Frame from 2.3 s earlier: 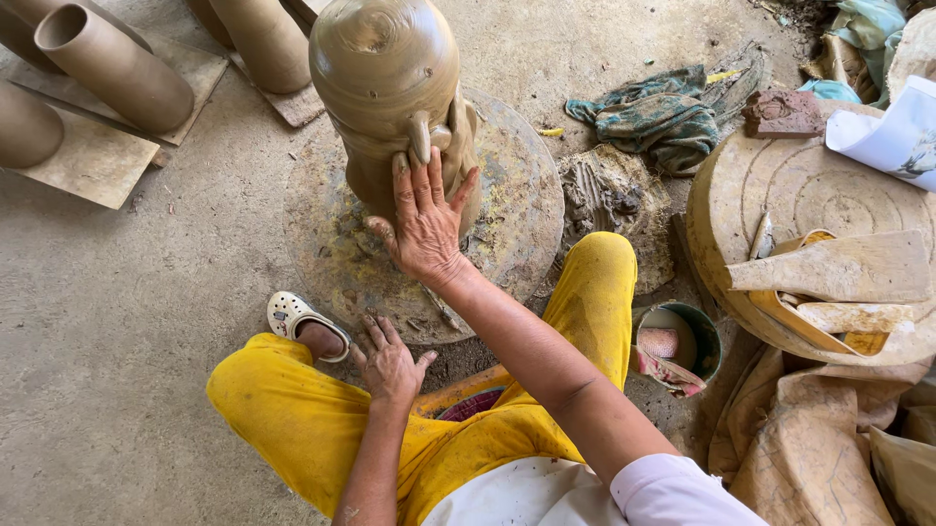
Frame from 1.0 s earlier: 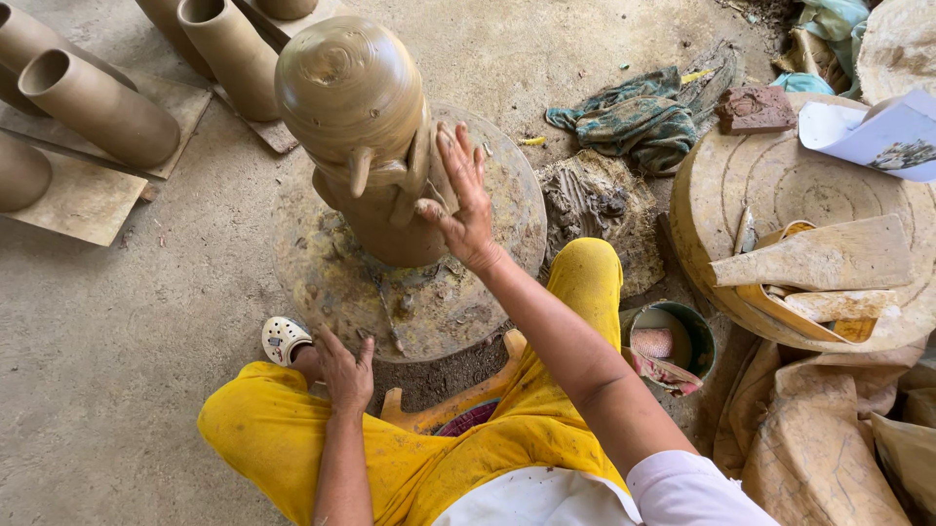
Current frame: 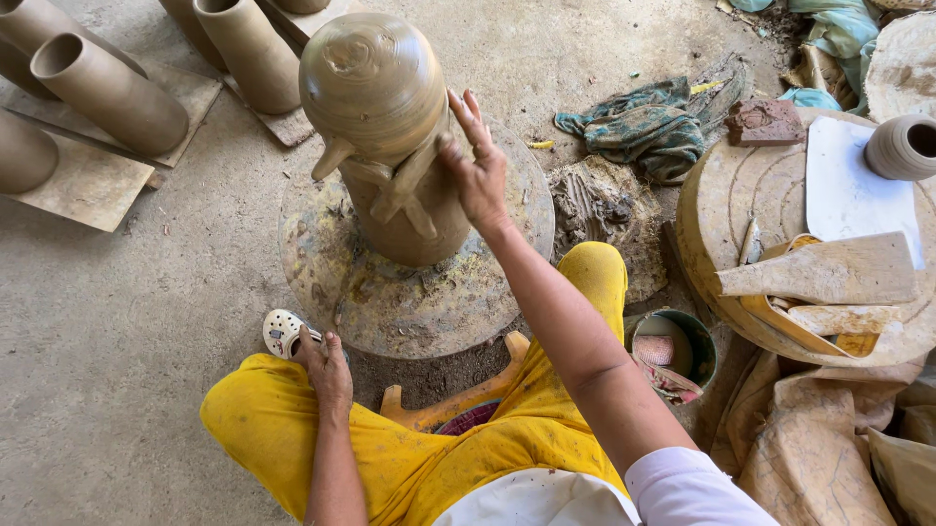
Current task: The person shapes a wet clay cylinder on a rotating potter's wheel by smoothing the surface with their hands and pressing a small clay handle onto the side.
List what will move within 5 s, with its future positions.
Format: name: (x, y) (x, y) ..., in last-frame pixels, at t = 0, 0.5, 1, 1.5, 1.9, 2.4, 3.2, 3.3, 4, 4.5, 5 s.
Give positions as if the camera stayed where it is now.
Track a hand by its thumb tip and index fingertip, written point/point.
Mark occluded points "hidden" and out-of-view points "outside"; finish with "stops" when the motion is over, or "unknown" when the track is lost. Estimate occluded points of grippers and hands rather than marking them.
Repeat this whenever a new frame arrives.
left hand: (329, 331)/(301, 327) (331, 333)/(303, 327) (331, 332)/(301, 327) (329, 335)/(297, 330) (324, 337)/(299, 335) (322, 328)/(305, 336) (322, 327)/(307, 333) (322, 327)/(309, 333) (321, 329)/(317, 333) (327, 330)/(325, 330) (327, 321)/(314, 327)
right hand: (432, 143)/(453, 92) (406, 182)/(453, 103) (390, 213)/(460, 111) (407, 196)/(453, 126) (430, 185)/(494, 134) (430, 185)/(481, 148) (431, 184)/(482, 147) (432, 189)/(481, 153) (435, 190)/(477, 150) (417, 229)/(437, 186) (436, 180)/(498, 111)

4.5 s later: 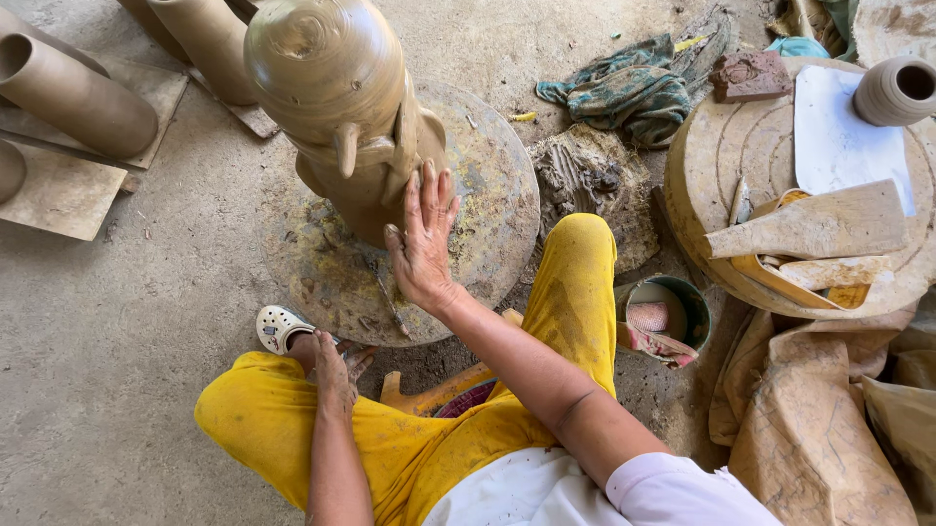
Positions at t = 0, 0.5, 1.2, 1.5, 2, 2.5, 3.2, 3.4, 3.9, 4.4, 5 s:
left hand: (319, 333)/(318, 331) (319, 322)/(307, 329) (316, 323)/(306, 333) (316, 326)/(308, 335) (315, 327)/(313, 329) (320, 328)/(316, 329) (321, 331)/(324, 331) (325, 332)/(325, 330) (335, 329)/(328, 340) (348, 327)/(337, 335) (364, 331)/(352, 334)
right hand: (396, 224)/(413, 178) (412, 173)/(470, 95) (418, 193)/(462, 99) (425, 178)/(470, 116) (399, 214)/(439, 171) (405, 204)/(440, 166) (422, 200)/(429, 133) (402, 223)/(420, 153) (393, 208)/(428, 140) (429, 140)/(438, 69) (415, 211)/(449, 90)

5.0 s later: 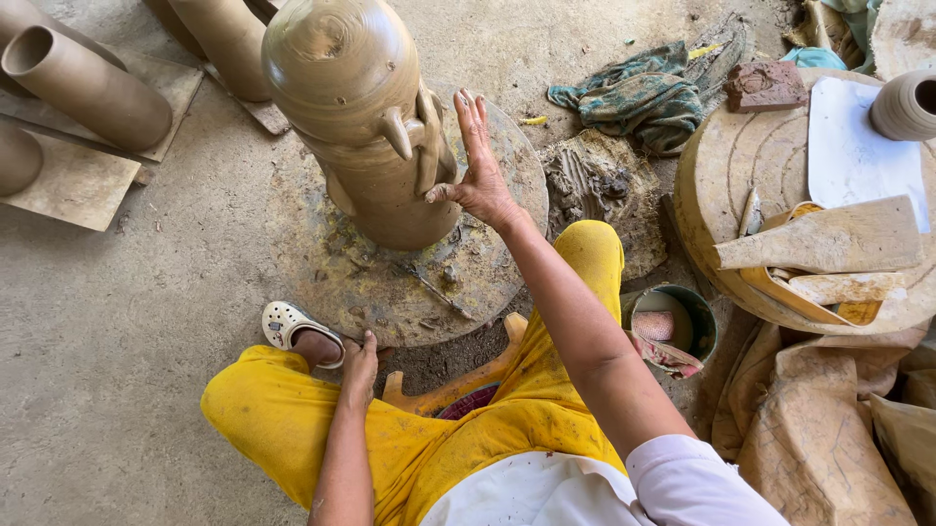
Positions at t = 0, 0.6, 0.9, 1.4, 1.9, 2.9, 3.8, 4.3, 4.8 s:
left hand: (369, 329)/(357, 331) (380, 327)/(374, 344) (361, 328)/(351, 344) (349, 326)/(344, 336) (350, 325)/(343, 340) (343, 328)/(330, 335) (341, 331)/(344, 333) (343, 326)/(342, 331) (359, 329)/(368, 347)
right hand: (424, 210)/(461, 91) (383, 201)/(427, 126) (379, 205)/(421, 130) (362, 225)/(392, 148) (397, 185)/(435, 114) (361, 227)/(394, 145) (360, 228)/(385, 148) (393, 204)/(425, 121) (357, 235)/(391, 154)

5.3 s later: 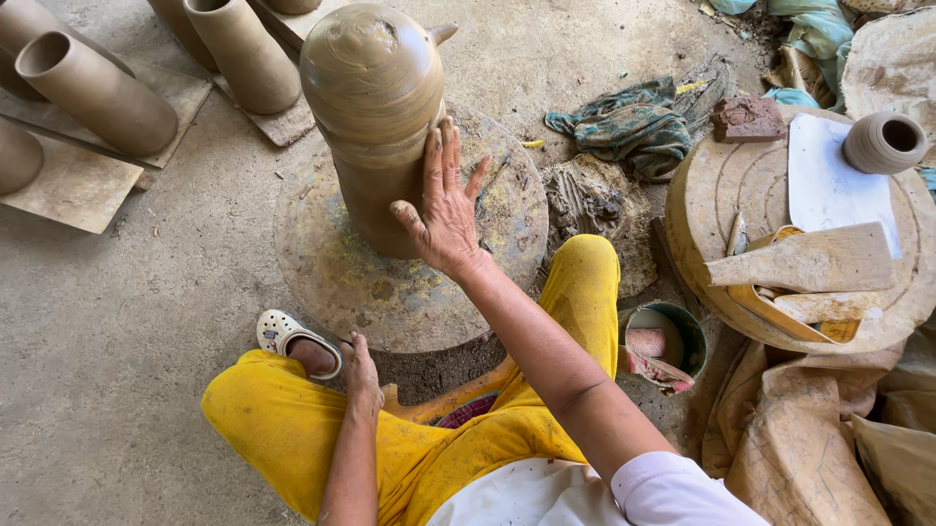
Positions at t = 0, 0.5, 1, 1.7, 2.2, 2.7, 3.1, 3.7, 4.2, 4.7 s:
right hand: (389, 210)/(433, 135) (374, 219)/(409, 144) (375, 219)/(418, 146) (370, 223)/(396, 150) (397, 208)/(440, 136) (372, 227)/(405, 156) (379, 208)/(423, 137) (398, 198)/(434, 125) (402, 190)/(437, 116) (433, 167)/(456, 97)

